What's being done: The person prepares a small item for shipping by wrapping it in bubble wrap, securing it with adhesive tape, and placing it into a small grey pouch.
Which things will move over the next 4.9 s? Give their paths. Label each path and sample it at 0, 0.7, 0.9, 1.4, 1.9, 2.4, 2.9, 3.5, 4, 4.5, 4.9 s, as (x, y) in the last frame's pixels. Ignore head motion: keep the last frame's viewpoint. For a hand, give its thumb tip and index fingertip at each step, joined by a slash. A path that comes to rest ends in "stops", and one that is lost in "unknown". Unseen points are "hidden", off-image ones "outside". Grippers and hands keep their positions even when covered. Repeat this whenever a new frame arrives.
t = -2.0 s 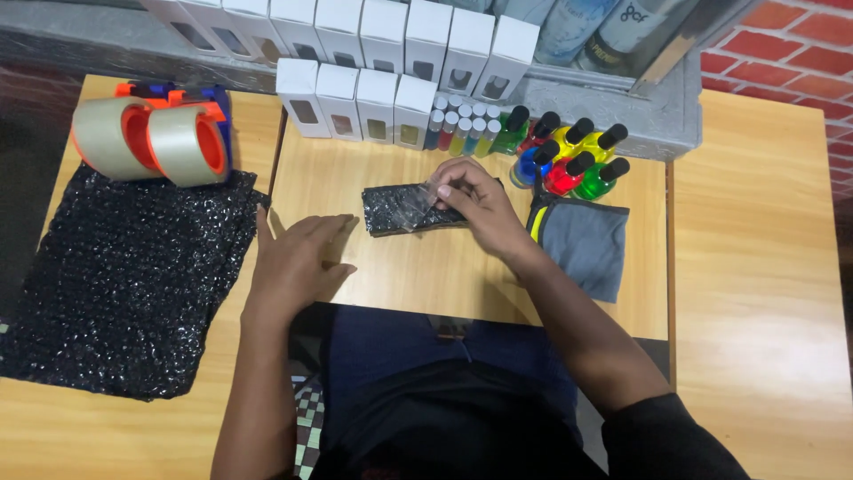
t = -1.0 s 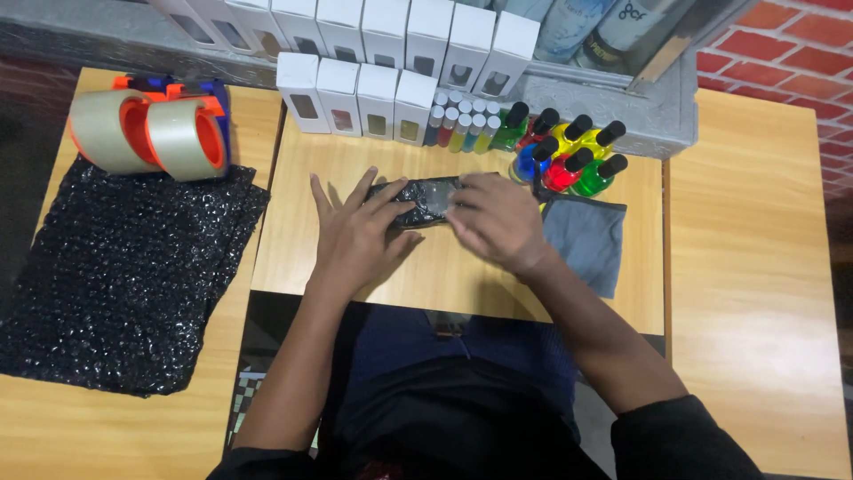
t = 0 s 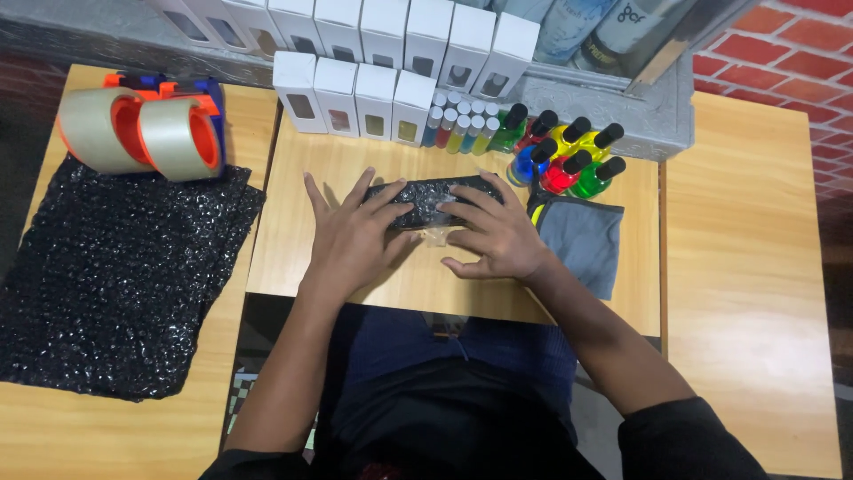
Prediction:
black bubble-wrapped box: (432, 201) (430, 202) (430, 202) (431, 202) (460, 184) (461, 185) (470, 192) (468, 191) (463, 189) (461, 188) (476, 183)
left hand: (410, 236)/(412, 210) (409, 235)/(411, 210) (408, 235)/(410, 210) (402, 231)/(404, 176) (432, 235)/(417, 190) (450, 243)/(427, 195) (456, 258)/(442, 207) (455, 259)/(438, 179) (422, 235)/(428, 176) (425, 233)/(418, 182) (437, 300)/(431, 196)
right hand: (437, 257)/(451, 241) (436, 222)/(431, 193) (437, 224)/(427, 190) (456, 227)/(436, 163) (480, 216)/(508, 113) (474, 219)/(472, 180) (482, 187)/(482, 169) (507, 171)/(473, 170) (494, 173)/(477, 176) (485, 171)/(470, 179) (481, 196)/(492, 164)

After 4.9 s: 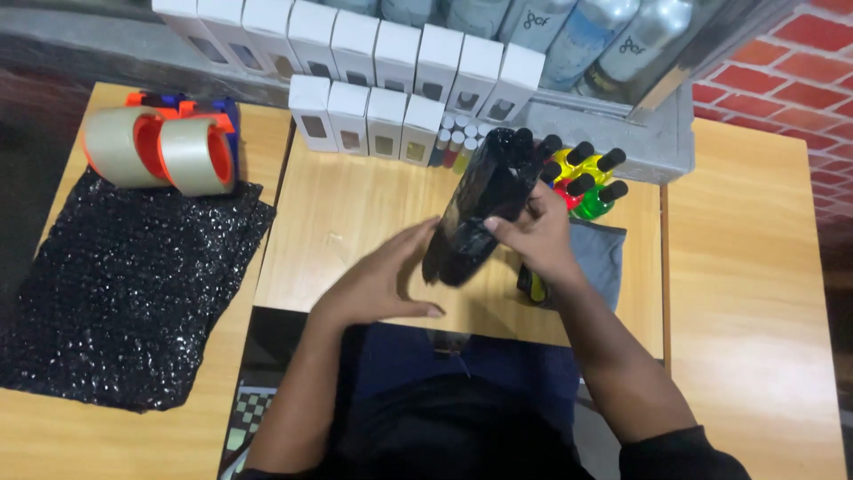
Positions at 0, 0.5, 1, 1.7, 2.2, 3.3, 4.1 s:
black bubble-wrapped box: (482, 207) (444, 235) (451, 232) (448, 231) (440, 229) (445, 234) (443, 239)
left hand: (443, 320)/(439, 218) (448, 235)/(445, 189) (451, 228)/(444, 184) (442, 225)/(435, 187) (440, 218)/(441, 204) (455, 236)/(450, 211) (447, 240)/(445, 222)
right hand: (487, 219)/(498, 189) (451, 261)/(446, 216) (454, 258)/(447, 215) (475, 237)/(484, 212) (451, 247)/(451, 209) (466, 234)/(460, 222) (451, 241)/(452, 219)

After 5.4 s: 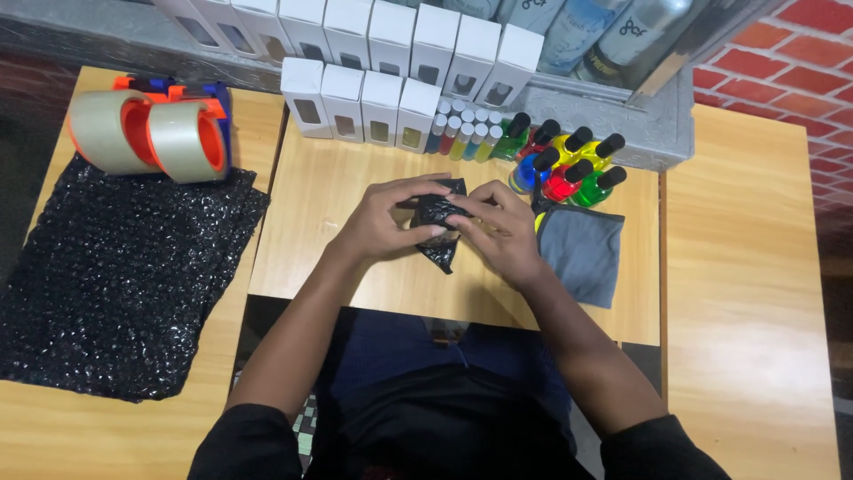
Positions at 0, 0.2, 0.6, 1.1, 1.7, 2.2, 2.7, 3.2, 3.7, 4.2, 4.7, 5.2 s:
black bubble-wrapped box: (439, 220) (434, 212) (380, 164) (362, 143) (362, 140) (377, 152) (430, 204) (423, 205) (421, 206) (423, 210) (424, 213) (429, 214)
strip of clear tape: hidden hidden hidden hidden hidden (370, 252) (454, 197) (440, 204) stops
left hand: (445, 233)/(450, 193) (441, 222)/(445, 186) (380, 173)/(373, 136) (365, 148)/(351, 113) (367, 144)/(352, 109) (377, 160)/(368, 126) (436, 217)/(437, 186) (427, 213)/(429, 183) (425, 216)/(426, 186) (432, 232)/(427, 191) (434, 230)/(428, 204) (438, 234)/(430, 211)
right hand: (452, 216)/(451, 195) (451, 209)/(448, 187) (442, 212)/(443, 199) (343, 232)/(343, 226) (328, 230)/(328, 235) (359, 260)/(362, 254) (460, 200)/(474, 168) (444, 218)/(455, 183) (438, 205)/(447, 176) (433, 205)/(445, 171) (451, 187)/(456, 178) (444, 189)/(444, 185)

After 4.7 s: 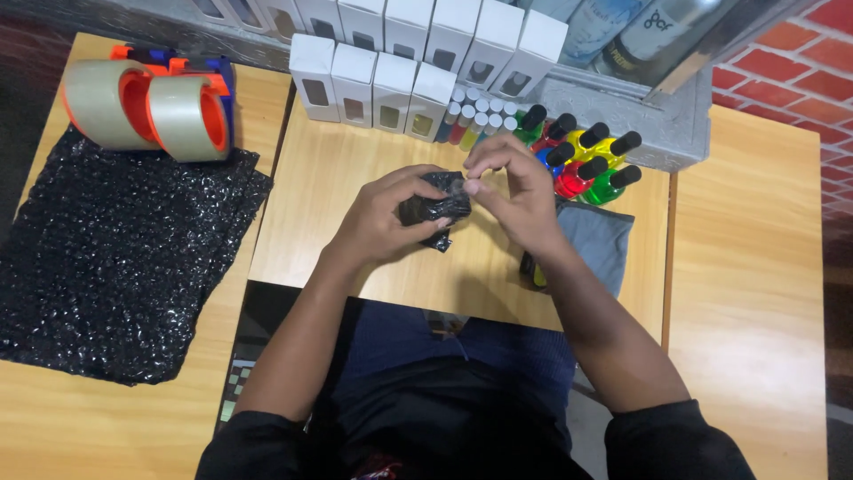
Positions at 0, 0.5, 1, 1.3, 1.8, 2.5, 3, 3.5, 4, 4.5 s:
black bubble-wrapped box: (435, 207) (440, 208) (436, 211) (435, 209) (408, 172) (476, 190) (431, 207) (410, 220) (421, 216) (438, 228)
left hand: (444, 225)/(439, 198) (449, 230)/(440, 205) (450, 229)/(441, 197) (449, 229)/(428, 176) (374, 164)/(338, 137) (432, 239)/(406, 174) (419, 253)/(424, 187) (411, 247)/(394, 192) (438, 250)/(415, 183) (452, 266)/(433, 189)
right hand: (464, 182)/(470, 173) (456, 183)/(456, 179) (446, 188)/(460, 151) (451, 184)/(461, 146) (500, 194)/(510, 136) (450, 215)/(490, 169) (443, 255)/(450, 146) (439, 223)/(453, 170) (445, 249)/(459, 196) (443, 260)/(489, 202)

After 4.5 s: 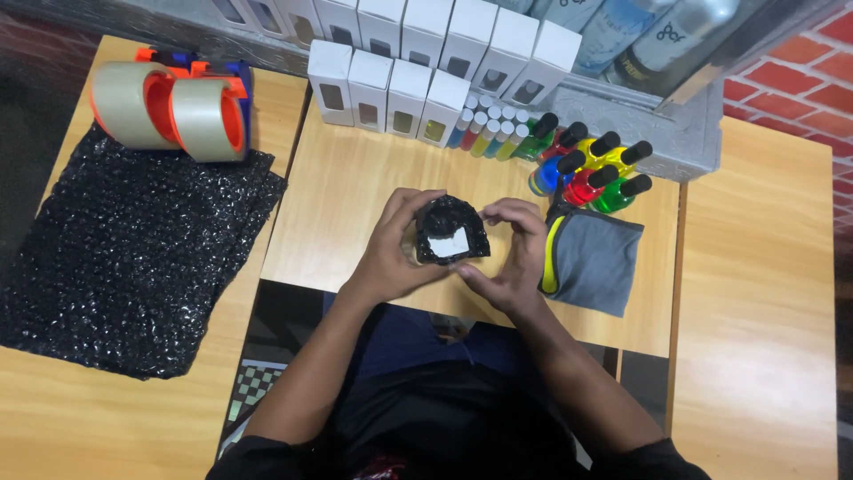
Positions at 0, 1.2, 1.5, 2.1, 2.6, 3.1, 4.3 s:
black bubble-wrapped box: (450, 232) (446, 226) (450, 222) (456, 221) (452, 215) (448, 212) (460, 212)
left hand: (463, 270)/(447, 194) (467, 262)/(452, 187) (436, 242)/(444, 183) (450, 225)/(463, 185) (435, 222)/(451, 182) (444, 220)/(443, 180) (467, 231)/(472, 190)
right hand: (455, 264)/(502, 208) (473, 244)/(479, 222) (476, 232)/(488, 204) (457, 240)/(464, 219) (459, 232)/(455, 212) (461, 224)/(486, 190) (468, 213)/(472, 194)

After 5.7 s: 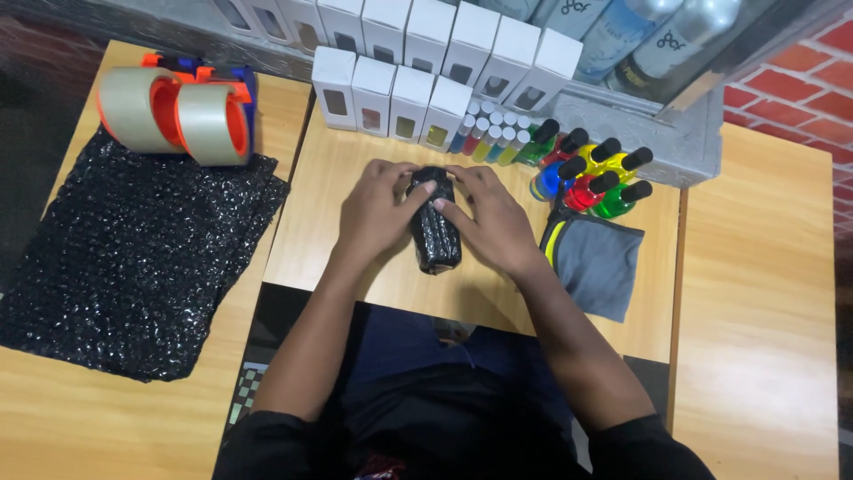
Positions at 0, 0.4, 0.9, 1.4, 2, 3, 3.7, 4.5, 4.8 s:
orange and blue tape dispenser: (217, 116) (217, 116) (216, 114) (273, 128) (428, 203) (444, 218) (457, 220) (466, 227) (471, 224)
left hand: (431, 189)/(418, 173) (250, 133)/(157, 107) (246, 124)/(176, 93) (305, 188)/(250, 183) (448, 269)/(426, 304) (436, 244)/(456, 230) (457, 252)/(469, 226) (457, 253)/(469, 240) (465, 253)/(472, 244)
right hand: (438, 205)/(447, 171) (438, 200)/(441, 171) (435, 201)/(445, 172) (448, 195)/(450, 166) (462, 229)/(446, 220) (496, 247)/(529, 186) (486, 209)/(490, 205) (509, 175)/(515, 179) (518, 160)/(530, 166)

